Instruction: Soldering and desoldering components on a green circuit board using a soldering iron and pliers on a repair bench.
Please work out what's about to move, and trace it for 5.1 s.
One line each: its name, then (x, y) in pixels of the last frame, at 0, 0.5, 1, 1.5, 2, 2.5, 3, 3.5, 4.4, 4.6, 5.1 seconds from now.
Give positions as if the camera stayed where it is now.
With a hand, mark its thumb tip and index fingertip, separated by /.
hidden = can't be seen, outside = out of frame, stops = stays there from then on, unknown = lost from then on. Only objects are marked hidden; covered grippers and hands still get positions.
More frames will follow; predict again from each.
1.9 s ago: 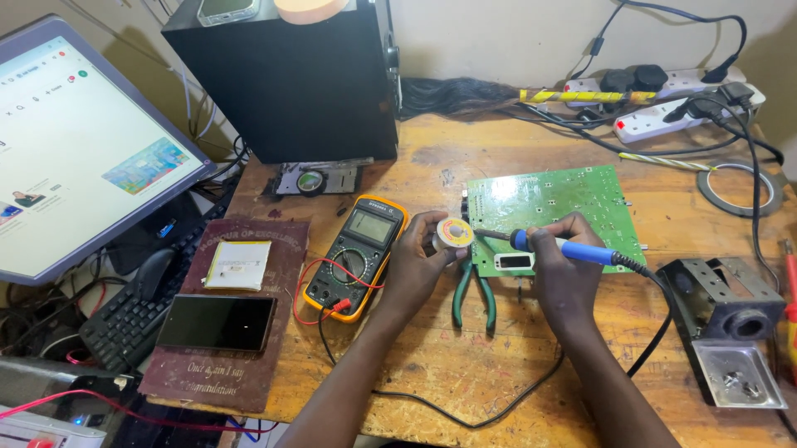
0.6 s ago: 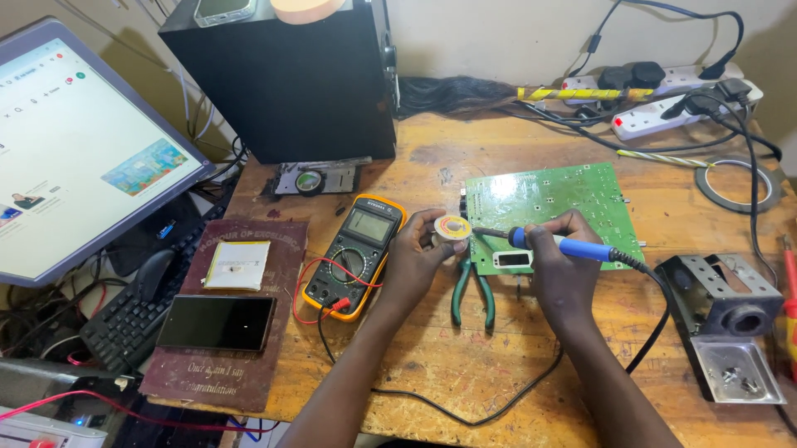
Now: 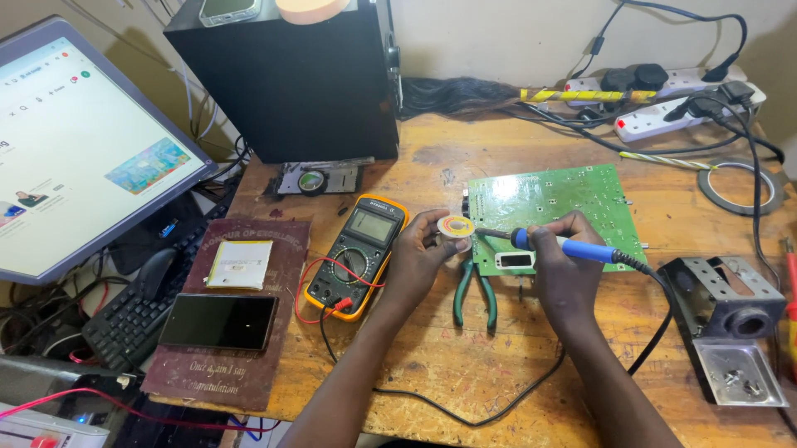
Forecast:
blue soldering iron: (560, 245) (561, 246) (558, 246) (568, 239) (555, 244) (565, 238) (511, 242) (525, 238) (544, 232) stops
solder wire spool: (456, 229) (456, 231) (454, 226) (440, 226) (436, 226) (423, 230) stops
green-handled pliers: (474, 273) (474, 273) (474, 273) (474, 273) (474, 273) (474, 273) (468, 269) (472, 253) (491, 240) stops
left hand: (468, 245)/(449, 214) (470, 246)/(449, 214) (466, 242)/(445, 211) (451, 245)/(431, 210) (440, 247)/(423, 210) (448, 261)/(426, 224) (464, 287)/(444, 278) (468, 275)/(463, 265) (487, 270)/(485, 242) (484, 269)/(485, 243) (483, 233)/(496, 231)
right hand: (538, 227)/(543, 236) (538, 227)/(543, 236) (533, 226)/(539, 234) (544, 219)/(548, 226) (534, 224)/(539, 231) (543, 218)/(546, 225) (499, 289)/(489, 233) (516, 261)/(504, 236) (529, 245)/(528, 234) stops

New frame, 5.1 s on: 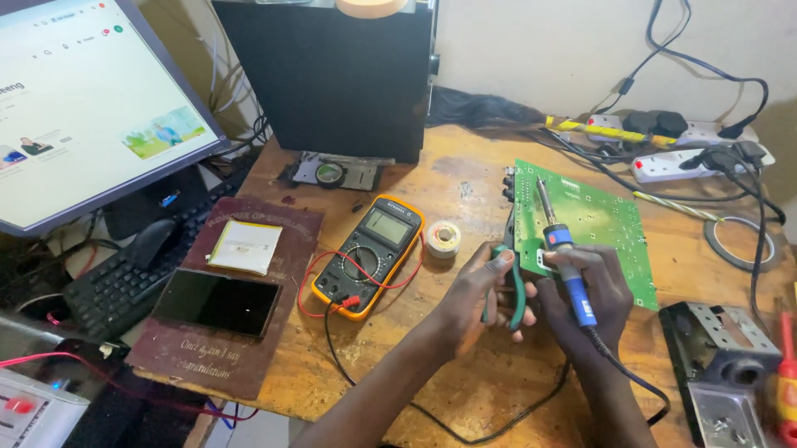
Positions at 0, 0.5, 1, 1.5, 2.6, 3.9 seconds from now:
blue soldering iron: (567, 259) (565, 259) (581, 258) (606, 270) (603, 274) (614, 275)
green circuit board: (582, 231) (581, 232) (570, 219) stops
left hand: (511, 252)/(520, 251) (535, 264)/(531, 263) (533, 272)/(520, 276) (523, 266)/(510, 271) (522, 270)/(507, 277) (522, 275)/(506, 279)
right hand: (552, 269)/(551, 258) (554, 274)/(548, 260) (553, 283)/(572, 257) (616, 266)/(603, 264) (614, 272)/(602, 272) (631, 270)/(613, 269)

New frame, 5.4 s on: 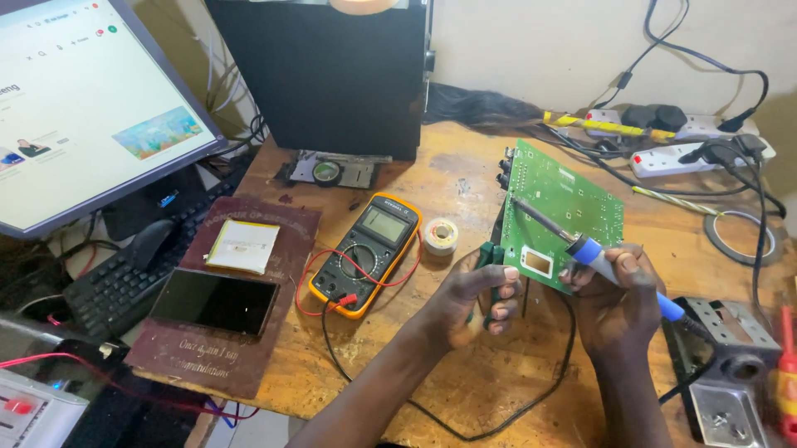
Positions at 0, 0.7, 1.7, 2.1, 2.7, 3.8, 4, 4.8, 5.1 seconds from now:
blue soldering iron: (608, 268) (606, 267) (605, 267) (601, 272) (589, 296) (615, 298) (620, 295) (600, 288) (604, 284)
green-handled pliers: (492, 255) (490, 255) (487, 251) (490, 252) (496, 253) (515, 250) (530, 246) stops
green circuit board: (562, 217) (560, 216) (543, 207) (541, 202) (520, 190) (506, 175) (514, 167) (507, 164) (508, 162)
left hand: (516, 273)/(500, 277) (516, 271)/(499, 276) (517, 274)/(505, 260) (522, 276)/(509, 261) (523, 276)/(508, 261) (514, 263)/(517, 241) (528, 255)/(531, 244) (518, 255)/(524, 241) (521, 252)/(528, 237)
right hand: (621, 262)/(603, 264) (624, 262)/(606, 261) (604, 267)/(612, 263) (600, 276)/(615, 273) (582, 299)/(603, 300) (620, 302)/(634, 302) (623, 302)/(640, 303) (600, 298)/(615, 296) (610, 291)/(623, 289)

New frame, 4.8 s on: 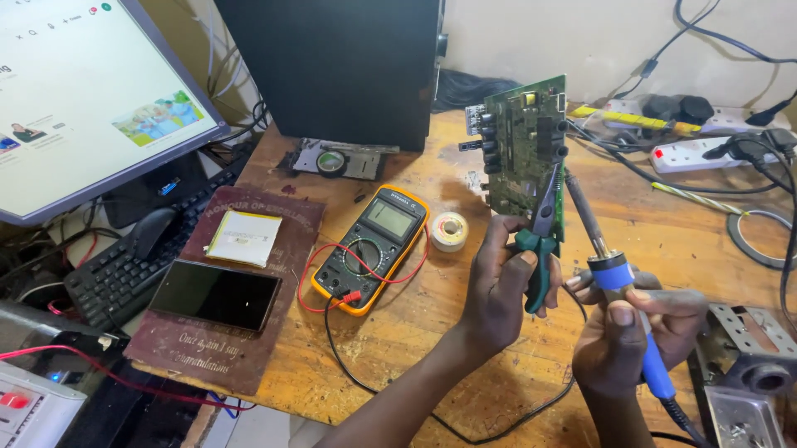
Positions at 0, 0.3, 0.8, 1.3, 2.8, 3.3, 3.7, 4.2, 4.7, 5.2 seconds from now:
blue soldering iron: (620, 294) (624, 289) (628, 285) (625, 292) (640, 289) (642, 284) (645, 277) (645, 270) (653, 268) (654, 264)
green-handled pliers: (537, 243) (540, 242) (535, 239) (539, 241) (540, 242) (539, 240) (533, 240) (522, 238) stops
left hand: (532, 256)/(539, 240) (536, 253)/(543, 236) (529, 249)/(537, 234) (531, 250)/(539, 240) (524, 247)/(552, 247) (521, 246)/(551, 250) (511, 246)/(555, 249) (501, 239)/(538, 247) (498, 238)/(532, 248) (496, 241)/(526, 251)
right hand: (621, 304)/(636, 302) (632, 297)/(645, 294) (639, 294)/(644, 288) (624, 300)/(643, 299) (642, 297)/(657, 297) (650, 290)/(661, 290) (653, 286)/(660, 283) (663, 279)/(654, 275) (674, 269)/(658, 285) (673, 268)/(664, 268)

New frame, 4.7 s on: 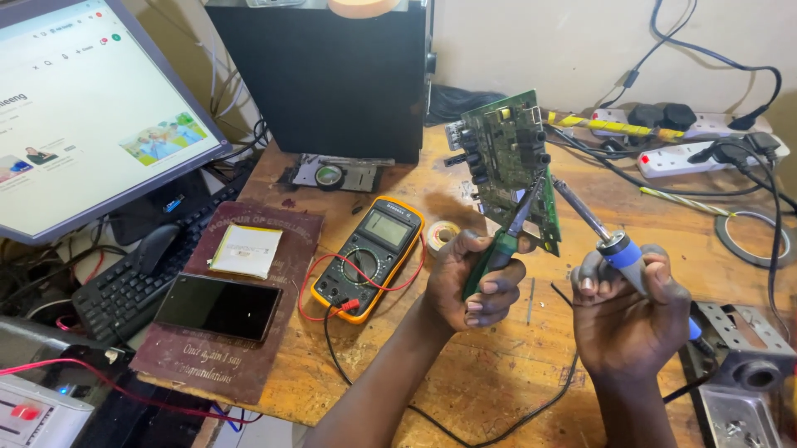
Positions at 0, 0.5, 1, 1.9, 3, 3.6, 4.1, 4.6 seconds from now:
blue soldering iron: (631, 268) (633, 264) (595, 266) (539, 180) (575, 207) (565, 212) (552, 217) (542, 221)
green-handled pliers: (504, 244) (504, 241) (473, 218) (451, 214) (476, 217) (484, 203) (482, 196) (486, 193)
green circuit board: (506, 165) (494, 169) (469, 151) (459, 154) (515, 156) (510, 152) (508, 153) (524, 164)
left hand: (487, 244)/(519, 252) (484, 247)/(514, 255) (471, 227)/(490, 202) (459, 230)/(471, 200) (480, 233)/(476, 212) (472, 227)/(476, 187) (462, 220)/(470, 178) (461, 214)/(478, 181)
right hand: (650, 268)/(636, 284) (651, 267)/(643, 268) (606, 268)/(601, 264) (507, 181)/(542, 164) (548, 193)/(578, 191) (537, 200)/(561, 201) (537, 207)/(542, 207) (535, 204)/(525, 212)

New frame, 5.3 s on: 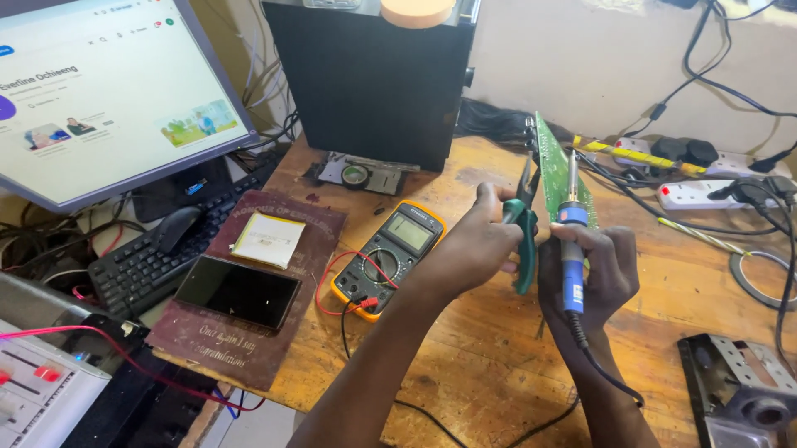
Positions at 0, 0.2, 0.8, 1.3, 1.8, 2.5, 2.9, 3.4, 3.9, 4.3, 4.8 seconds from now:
blue soldering iron: (573, 236) (570, 236) (566, 239) (565, 242) (608, 256) (634, 262) (663, 266) (679, 261) (669, 265) (668, 266) (666, 260)
green-handled pliers: (521, 212) (517, 213) (516, 209) (519, 216) (526, 219) (547, 228) (564, 233) stops
green circuit board: (559, 180) (559, 183) (566, 187) (571, 190) (566, 198) (581, 201) (593, 202) (588, 201) (593, 200) (593, 195) (591, 203)
left hand: (511, 239)/(513, 200) (509, 240)/(512, 201) (509, 227)/(517, 197) (523, 212)/(523, 201) (525, 219)/(529, 207) (551, 228)/(549, 216) (567, 239)/(566, 223) (565, 231)/(565, 220) (572, 234)/(571, 220) (571, 233)/(577, 213) (561, 234)/(574, 215)
right hand: (557, 224)/(555, 225) (560, 225)/(550, 226) (562, 229)/(545, 230) (538, 231)/(547, 235) (596, 262)/(605, 264) (634, 265)/(631, 262) (671, 275)/(666, 266) (705, 268)/(685, 256) (690, 274)/(681, 267) (694, 281)/(673, 268) (694, 268)/(675, 255)

